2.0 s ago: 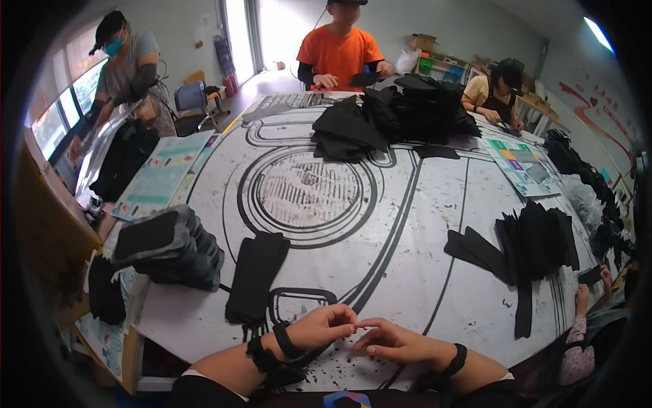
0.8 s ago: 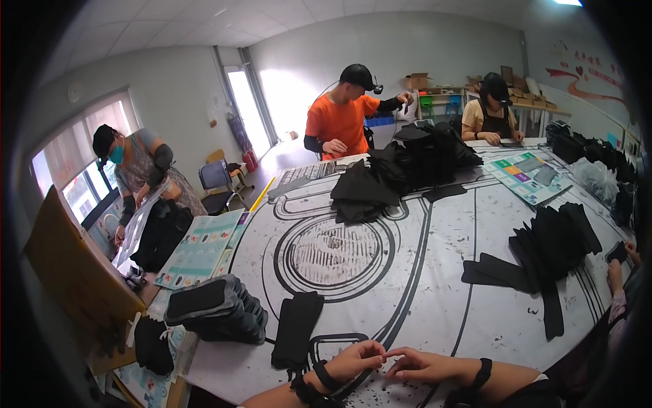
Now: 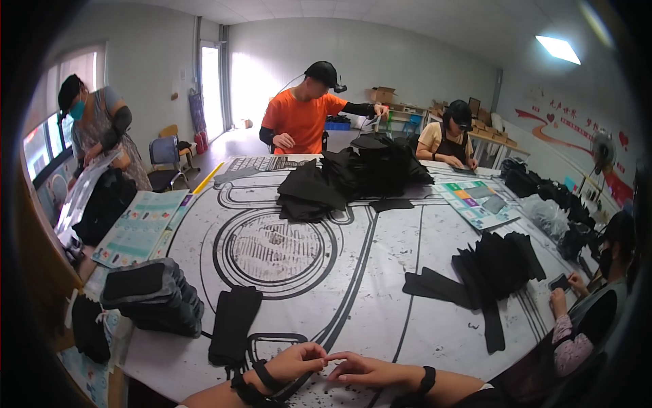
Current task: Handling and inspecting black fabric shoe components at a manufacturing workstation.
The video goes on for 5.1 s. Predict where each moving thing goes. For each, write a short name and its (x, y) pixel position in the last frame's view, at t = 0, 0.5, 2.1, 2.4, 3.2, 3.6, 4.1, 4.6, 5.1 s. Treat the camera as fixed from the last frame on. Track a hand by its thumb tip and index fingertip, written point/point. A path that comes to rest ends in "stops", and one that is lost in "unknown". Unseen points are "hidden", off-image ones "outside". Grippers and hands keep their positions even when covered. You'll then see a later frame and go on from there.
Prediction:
left hand: (325, 364)/(326, 360) (328, 362)/(330, 359) (320, 360)/(318, 358) (321, 360)/(320, 357) (315, 359)/(313, 356) (313, 360)/(311, 357) (320, 360)/(318, 358) (313, 360)/(311, 357) (314, 359)/(313, 355)

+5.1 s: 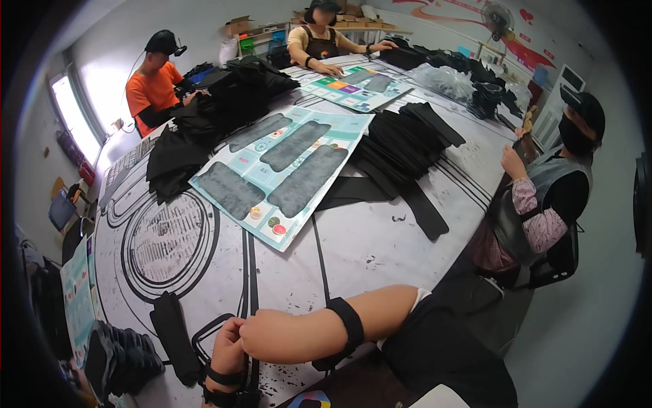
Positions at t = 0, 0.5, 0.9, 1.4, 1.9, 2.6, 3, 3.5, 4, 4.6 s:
left hand: (253, 332)/(251, 328) (228, 336)/(240, 332) (229, 338)/(229, 333) (214, 331)/(224, 340) (224, 332)/(230, 341) (226, 331)/(233, 342) (229, 330)/(237, 341) (230, 347)/(246, 340) (226, 350)/(228, 341) (229, 352)/(226, 347)
right hand: (265, 354)/(271, 348) (259, 343)/(263, 342) (235, 350)/(222, 341) (315, 361)/(323, 340) (330, 330)/(354, 334) (327, 353)/(364, 353) (291, 403)/(292, 395) (275, 389)/(273, 371) (267, 397)/(252, 375) (264, 391)/(258, 370)

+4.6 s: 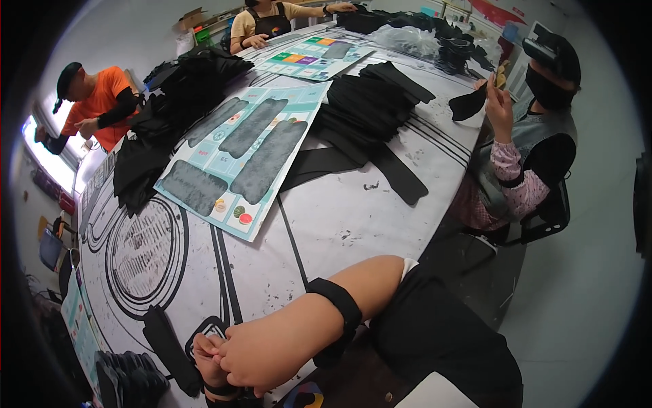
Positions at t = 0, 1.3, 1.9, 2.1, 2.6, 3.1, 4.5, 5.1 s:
left hand: (216, 357)/(214, 351) (217, 345)/(212, 342) (103, 245)/(90, 224) unknown
right hand: (258, 392)/(249, 371) (258, 378)/(247, 360) (264, 371)/(238, 355) (272, 382)/(243, 365) (279, 383)/(246, 371) (268, 381)/(247, 364) (274, 374)/outside (280, 367)/(269, 407)

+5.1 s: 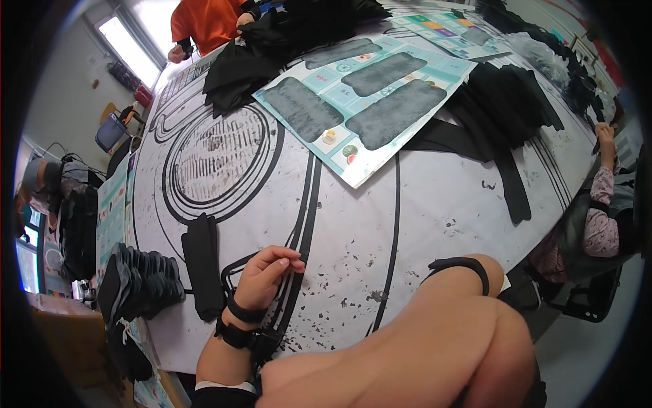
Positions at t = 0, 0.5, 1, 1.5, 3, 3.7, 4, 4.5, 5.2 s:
left hand: (284, 261)/(294, 255) (287, 263)/(297, 257) (289, 259)/(300, 256) (297, 255)/(308, 251) (293, 256)/(303, 252) (289, 257)/(300, 253) (285, 255)/(297, 251) (293, 258)/(303, 253) unknown
right hand: (486, 402)/outside (471, 387)/outside (389, 141)/(369, 123) (384, 169)/(375, 163) (372, 149)/(371, 145) (616, 303)/(622, 259) unknown

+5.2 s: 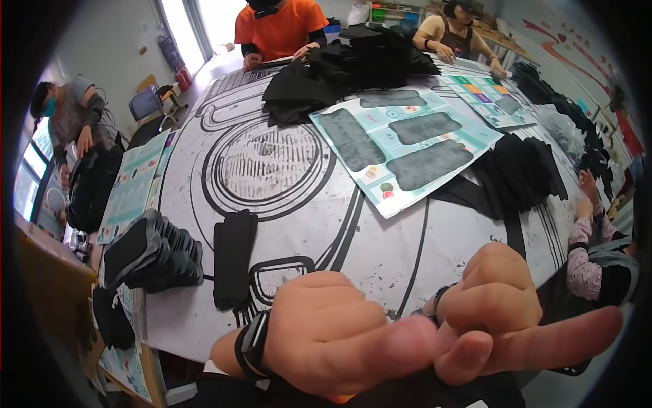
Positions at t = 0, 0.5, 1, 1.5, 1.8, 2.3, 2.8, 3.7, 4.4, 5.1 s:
left hand: (391, 337)/(408, 271) (360, 332)/(342, 327) (335, 293)/(120, 228) (249, 398)/(183, 199) (207, 387)/(170, 224) (348, 270)/(364, 258) (382, 252)/(393, 237) (372, 237)/(378, 211) (368, 232)/(372, 219) (359, 178)/(358, 167)
right hand: (484, 367)/(615, 292) (400, 310)/(570, 218) (378, 295)/(552, 189) (460, 375)/(515, 128) (513, 341)/(529, 124) (378, 290)/(345, 279) (414, 230)/(409, 213) (431, 203)/(430, 180) (441, 199)/(442, 179) (434, 196)/(431, 188)

